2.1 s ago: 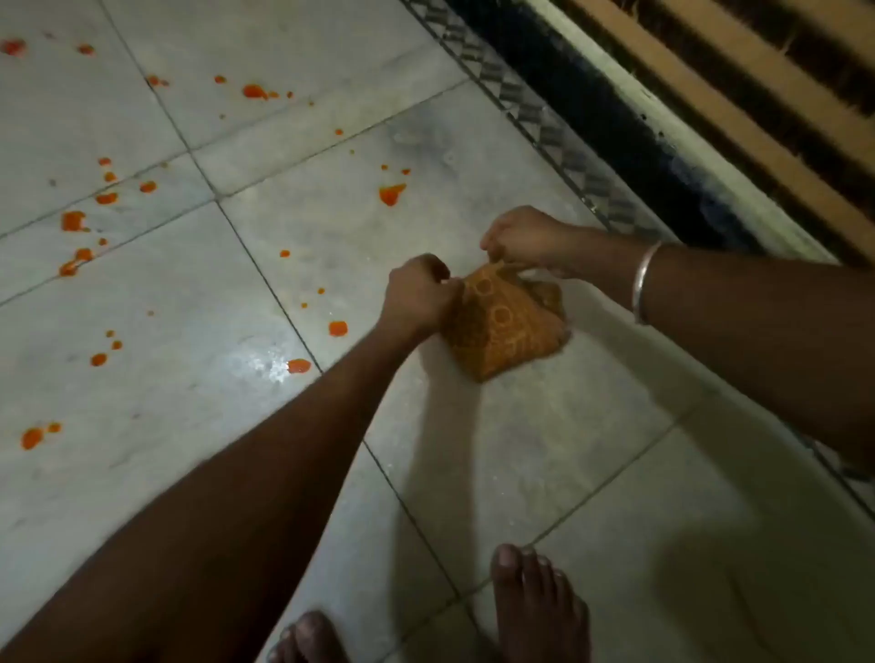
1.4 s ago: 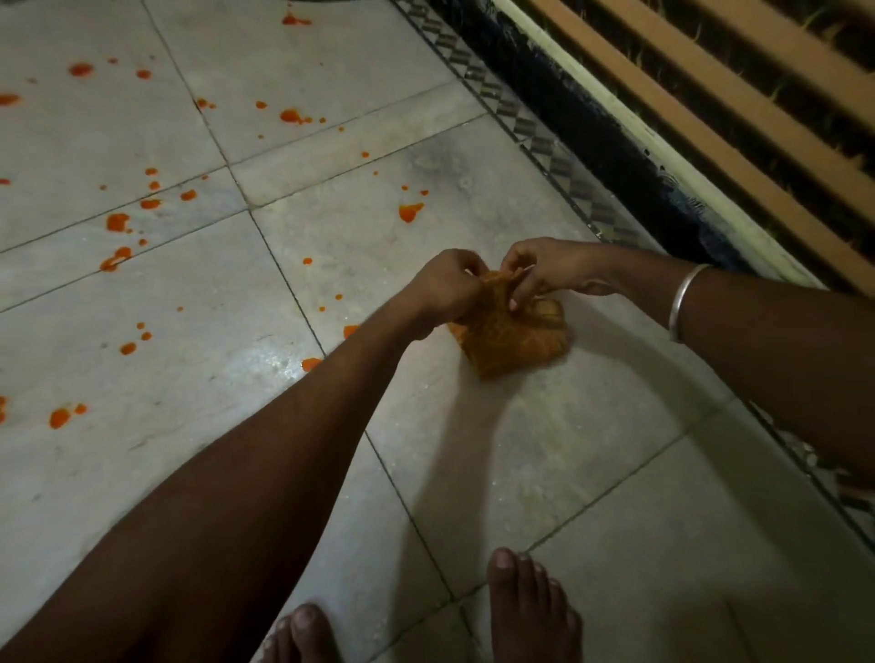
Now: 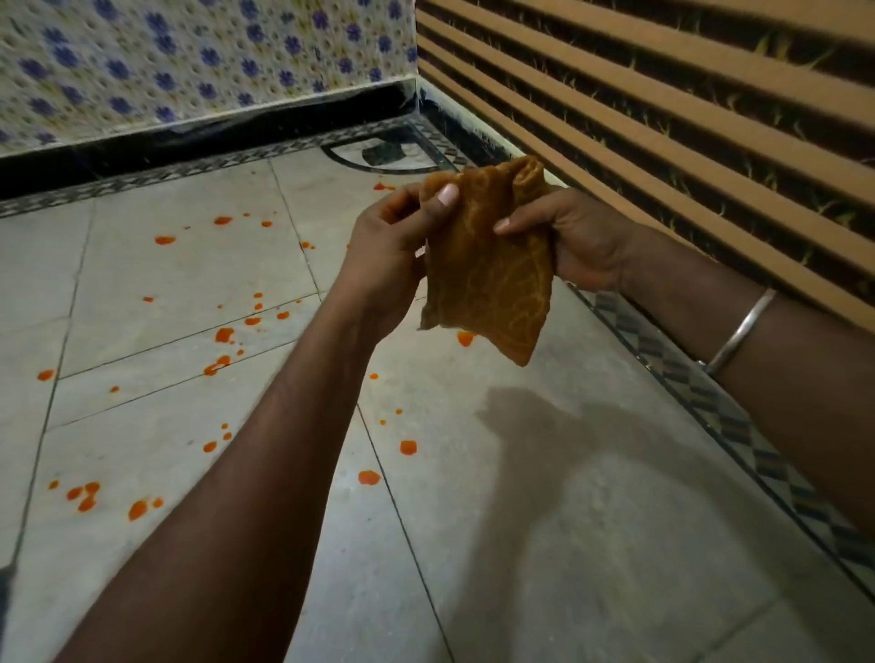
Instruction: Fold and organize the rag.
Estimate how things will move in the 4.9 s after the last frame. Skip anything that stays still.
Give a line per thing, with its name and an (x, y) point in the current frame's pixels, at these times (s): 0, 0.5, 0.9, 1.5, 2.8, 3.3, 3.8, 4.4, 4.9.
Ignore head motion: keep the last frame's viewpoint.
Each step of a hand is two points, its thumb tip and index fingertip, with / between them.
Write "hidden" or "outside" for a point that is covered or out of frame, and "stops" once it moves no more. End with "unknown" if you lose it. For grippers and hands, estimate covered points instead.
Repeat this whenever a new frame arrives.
orange-brown patterned rag: (488, 262) (464, 299) (461, 291) (427, 263) (461, 216) (442, 284) (433, 277) (471, 267) (495, 266)
left hand: (450, 204)/(454, 201) (488, 218)/(481, 207) (465, 210)/(464, 203) (387, 125)/(398, 120) (406, 175)/(414, 166) (378, 156)/(380, 142) (366, 168)/(365, 152) (439, 218)/(448, 201) (494, 227)/(491, 200)
right hand: (492, 227)/(472, 207) (477, 168)/(450, 193) (478, 190)/(445, 177) (477, 277)/(466, 216) (484, 138)/(469, 114) (464, 240)/(445, 201) (479, 273)/(460, 254) (490, 222)/(477, 193) (501, 184)/(488, 198)

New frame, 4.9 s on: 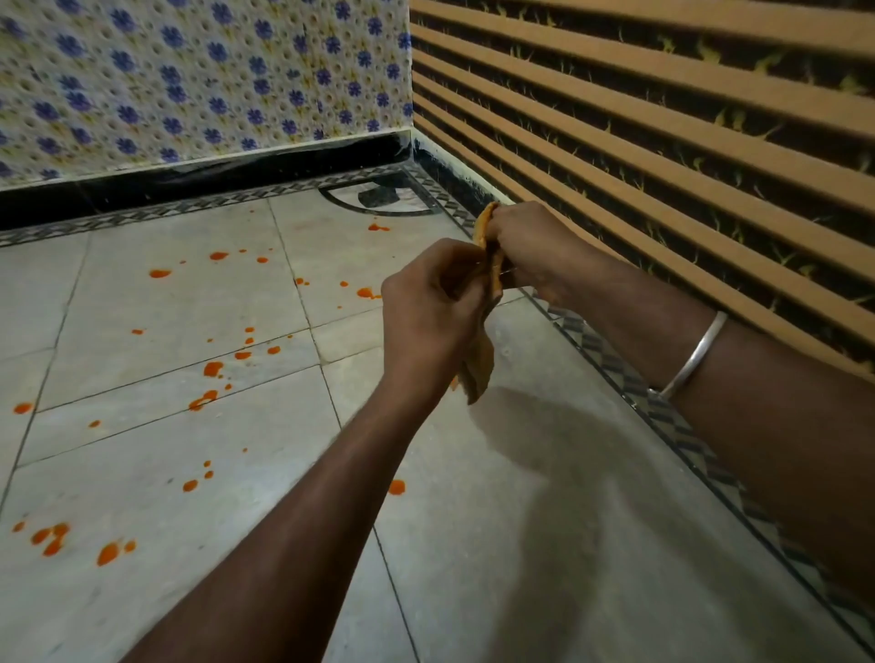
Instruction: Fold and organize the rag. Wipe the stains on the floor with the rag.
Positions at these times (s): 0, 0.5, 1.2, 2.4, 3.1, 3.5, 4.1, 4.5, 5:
orange-brown patterned rag: (484, 308) (471, 284) (455, 341) (441, 336) (417, 391) (390, 478) (384, 463) (361, 499) (342, 509)
left hand: (483, 272)/(481, 247) (460, 256)/(392, 195) (436, 308)/(451, 296) (419, 326)/(403, 307) (385, 389)/(399, 375) (352, 511)/(365, 489) (420, 470)/(409, 429) (405, 511)/(381, 467) (381, 513)/(345, 477)
right hand: (490, 232)/(478, 245) (477, 231)/(433, 204) (476, 254)/(475, 285) (456, 327)/(455, 291) (453, 379)/(442, 362) (448, 501)/(439, 496) (437, 474)/(443, 433) (440, 473)/(446, 431) (444, 472)/(446, 431)

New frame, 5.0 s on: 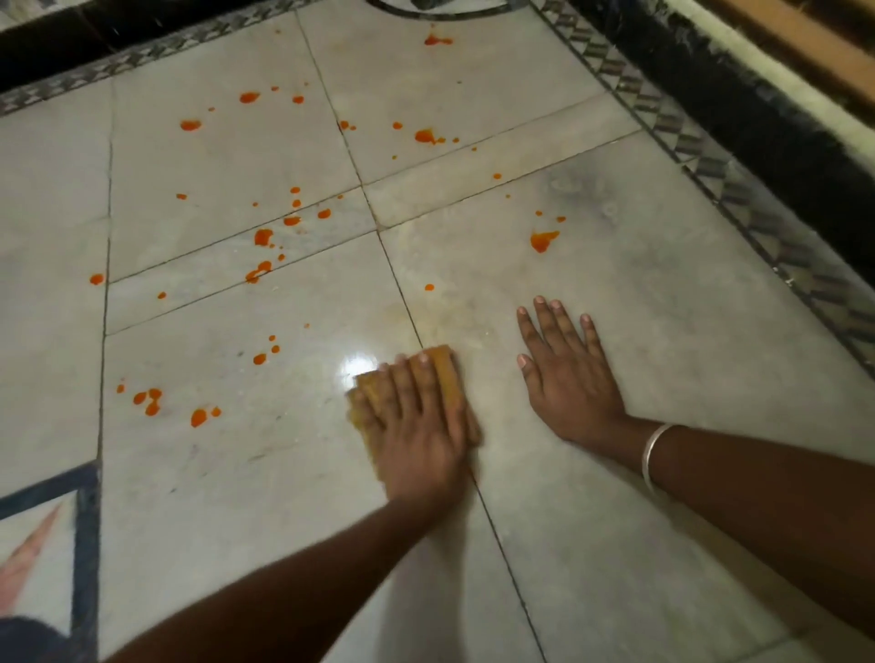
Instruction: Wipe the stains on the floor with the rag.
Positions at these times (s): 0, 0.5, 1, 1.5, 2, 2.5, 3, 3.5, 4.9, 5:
orange-brown patterned rag: (413, 392) (417, 390) (377, 344) (467, 320) (430, 330) (398, 316) (404, 329) (571, 246) (544, 185) (504, 177)
left hand: (456, 399)/(414, 358) (458, 393)/(420, 354) (409, 344)/(373, 314) (508, 323)/(471, 292) (470, 335)/(434, 304) (446, 313)/(396, 280) (440, 388)/(439, 371) (544, 196)/(553, 206) (569, 191)/(549, 159) (524, 177)/(497, 152)
right hand: (526, 357)/(529, 310) (526, 356)/(529, 310) (528, 355)/(531, 308) (589, 287)/(617, 256) (588, 293)/(613, 260) (586, 304)/(603, 278) (594, 294)/(613, 256) (653, 228)/(672, 213) (590, 209)/(610, 176) (588, 210)/(610, 177)

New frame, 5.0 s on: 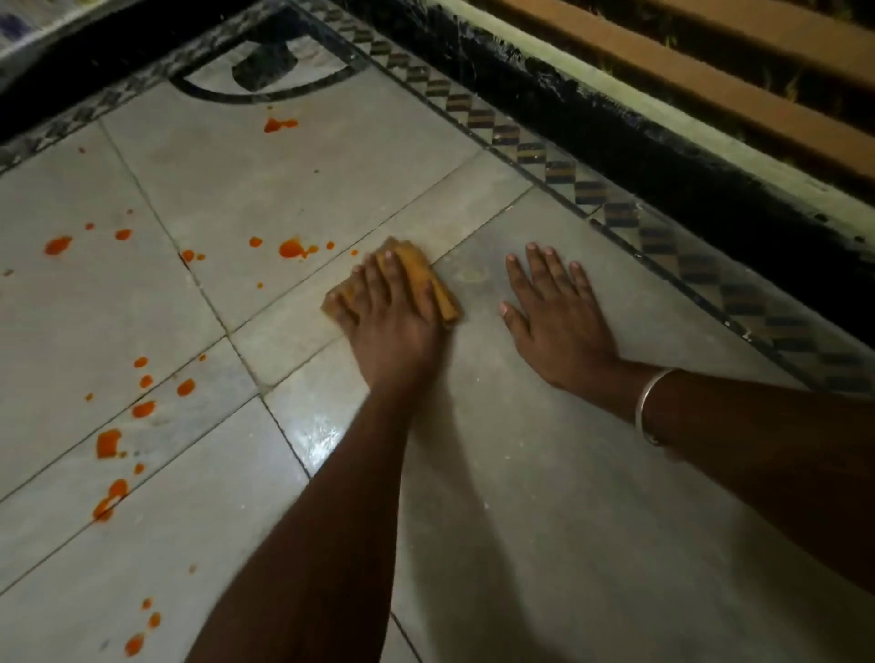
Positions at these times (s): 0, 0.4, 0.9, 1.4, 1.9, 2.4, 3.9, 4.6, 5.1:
orange-brown patterned rag: (396, 287) (387, 298) (365, 335) (333, 365) (294, 407) (289, 457) (195, 636) outside (133, 609)
left hand: (420, 287)/(380, 257) (414, 298)/(374, 268) (388, 335)/(342, 308) (359, 360)/(311, 333) (317, 404)/(268, 376) (314, 450)/(259, 422) (208, 622)/(223, 648) (52, 582)/(53, 573) (171, 576)/(123, 539)
right hand: (505, 305)/(517, 256) (503, 310)/(514, 261) (504, 314)/(513, 264) (487, 348)/(500, 292) (445, 408)/(453, 347) (439, 422)/(449, 359) (339, 454)/(344, 403) (187, 558)/(180, 500) (194, 540)/(192, 483)

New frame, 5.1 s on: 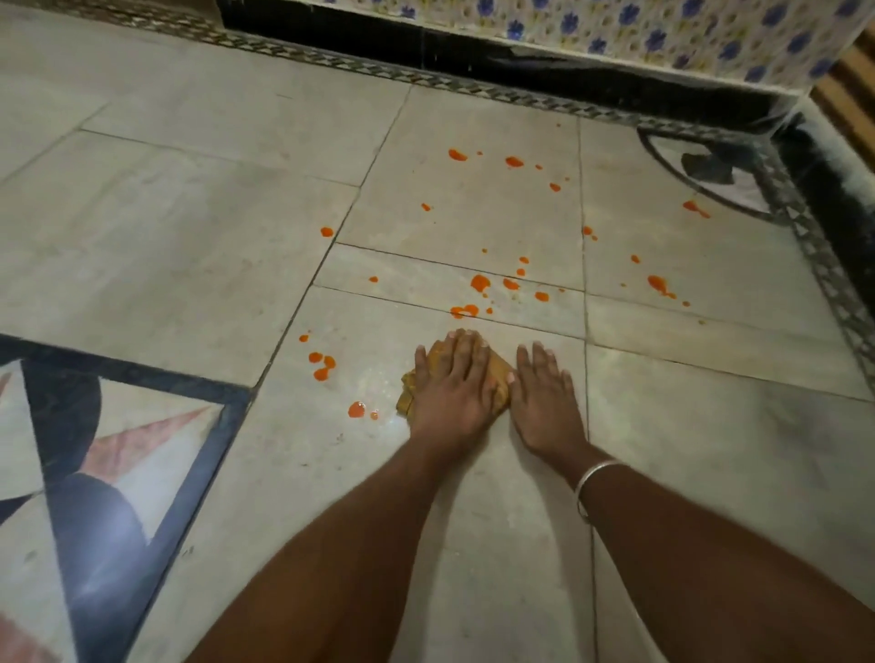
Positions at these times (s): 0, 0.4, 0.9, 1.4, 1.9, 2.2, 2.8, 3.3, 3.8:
orange-brown patterned rag: (454, 376) (457, 379) (434, 354) (338, 391) (331, 410) (414, 414) (402, 435) (414, 449) (325, 406)
left hand: (494, 382)/(481, 339) (501, 382)/(473, 337) (467, 353)/(445, 314) (374, 380)/(340, 348) (367, 398)/(324, 368) (457, 410)/(418, 370) (449, 427)/(405, 386) (461, 452)/(423, 403) (356, 423)/(347, 391)
right hand: (512, 377)/(523, 348) (517, 386)/(527, 351) (516, 387)/(527, 352) (515, 386)/(527, 351) (513, 387)/(528, 353) (502, 389)/(526, 355) (481, 402)/(499, 364) stops

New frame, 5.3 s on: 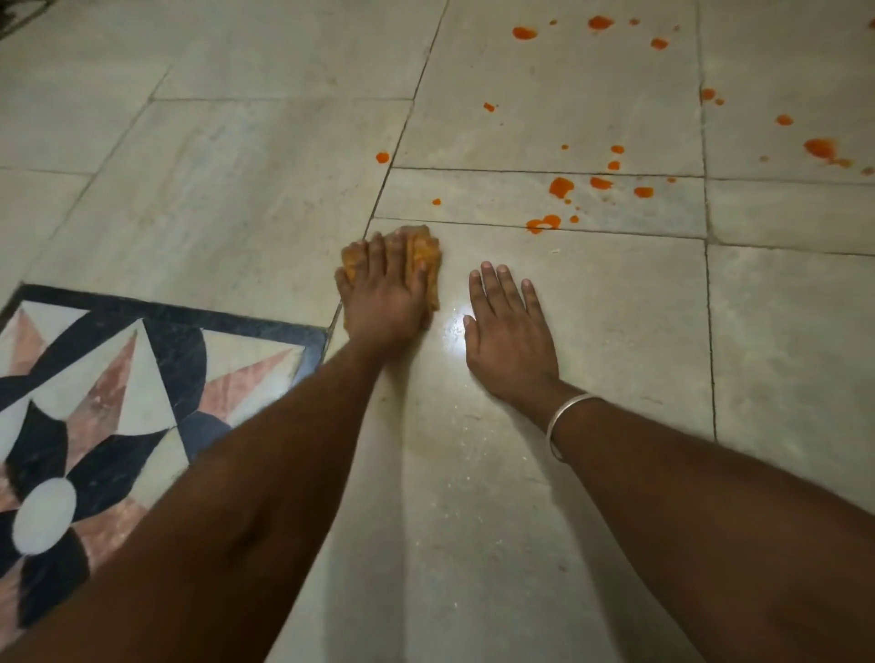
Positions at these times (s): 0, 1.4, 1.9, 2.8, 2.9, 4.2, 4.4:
orange-brown patterned rag: (394, 267) (379, 431) (414, 367) outside outside (640, 159) (650, 185)
left hand: (417, 266)/(391, 235) (423, 421)/(359, 399) (420, 327)/(420, 332) outside outside (636, 131)/(619, 134) (649, 150)/(648, 115)
right hand: (471, 316)/(479, 274) (491, 343)/(492, 300) (507, 303)/(493, 319) outside outside (676, 140)/(700, 133) (699, 172)/(711, 152)

